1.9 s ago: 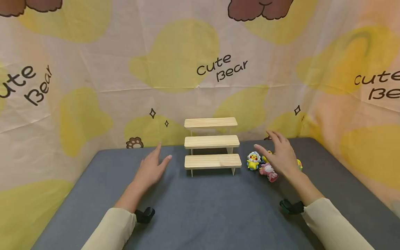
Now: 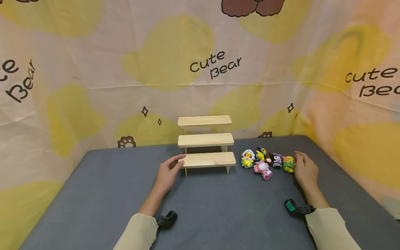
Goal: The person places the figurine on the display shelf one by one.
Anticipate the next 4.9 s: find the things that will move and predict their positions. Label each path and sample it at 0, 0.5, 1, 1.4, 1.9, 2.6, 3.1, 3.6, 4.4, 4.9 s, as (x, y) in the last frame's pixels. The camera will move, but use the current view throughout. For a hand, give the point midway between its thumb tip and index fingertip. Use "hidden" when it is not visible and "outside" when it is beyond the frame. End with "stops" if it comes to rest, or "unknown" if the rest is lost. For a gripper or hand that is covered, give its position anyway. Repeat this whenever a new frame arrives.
duck figurine with pink hood and green outfit: (289, 164) (287, 164) (287, 165) (288, 164) (290, 159) (289, 158) (289, 158) (290, 157) (286, 146) (268, 132)
right hand: (297, 152) (287, 156) (287, 157) (289, 156) (291, 154) (284, 155) (284, 153) (285, 153) (280, 142) (260, 128)

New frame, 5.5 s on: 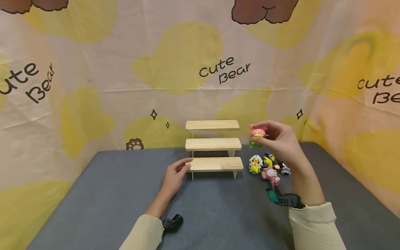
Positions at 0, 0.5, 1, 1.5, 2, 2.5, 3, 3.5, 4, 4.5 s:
duck figurine with pink hood and green outfit: (257, 137) (252, 140) (245, 142) (237, 147) (233, 153) (232, 155) stops
right hand: (250, 134) (245, 137) (239, 141) (231, 146) (226, 151) (225, 152) stops

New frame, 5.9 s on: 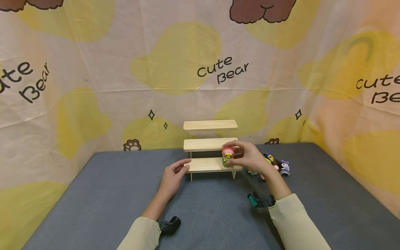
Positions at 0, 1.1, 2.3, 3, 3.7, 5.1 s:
yellow duck figurine with white hood: (252, 172) (252, 172) (252, 172) (252, 172) (252, 172) (250, 162)
right hand: (222, 156) (223, 156) (238, 147) (248, 146) (247, 158) (245, 160)

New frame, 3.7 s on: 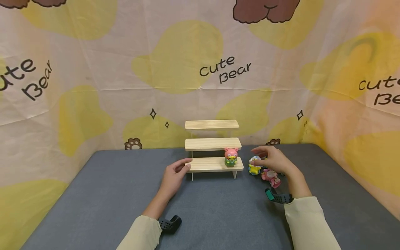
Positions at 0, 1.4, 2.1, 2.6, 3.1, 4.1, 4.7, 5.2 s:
yellow duck figurine with white hood: (255, 165) (252, 162) (252, 162) (253, 151) (248, 147) (211, 159) stops
right hand: (248, 158) (246, 161) (245, 161) (245, 151) (239, 148) (203, 160) (201, 164) (201, 163)

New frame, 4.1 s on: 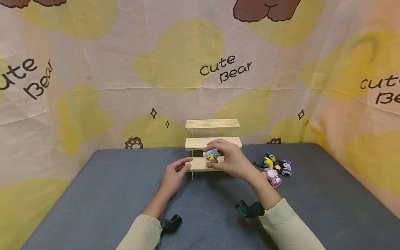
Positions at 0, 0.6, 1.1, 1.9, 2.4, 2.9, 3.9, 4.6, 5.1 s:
right hand: (204, 160) (201, 163) (201, 162) (202, 160) (201, 158) (214, 145) (251, 141) (261, 149) (265, 150)

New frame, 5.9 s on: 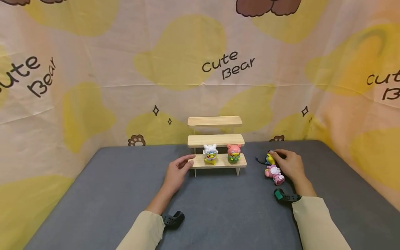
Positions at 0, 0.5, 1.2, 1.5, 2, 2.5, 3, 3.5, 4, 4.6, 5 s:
yellow duck figurine with dark witch hat and broom: (271, 158) (270, 158) (271, 155) (270, 154) (269, 154) (268, 155) (267, 155) (268, 154) (275, 141) (262, 128) (249, 120)
right hand: (271, 151) (269, 151) (270, 149) (268, 149) (267, 149) (265, 151) (264, 151) (265, 149) (271, 136) (255, 123) (241, 116)

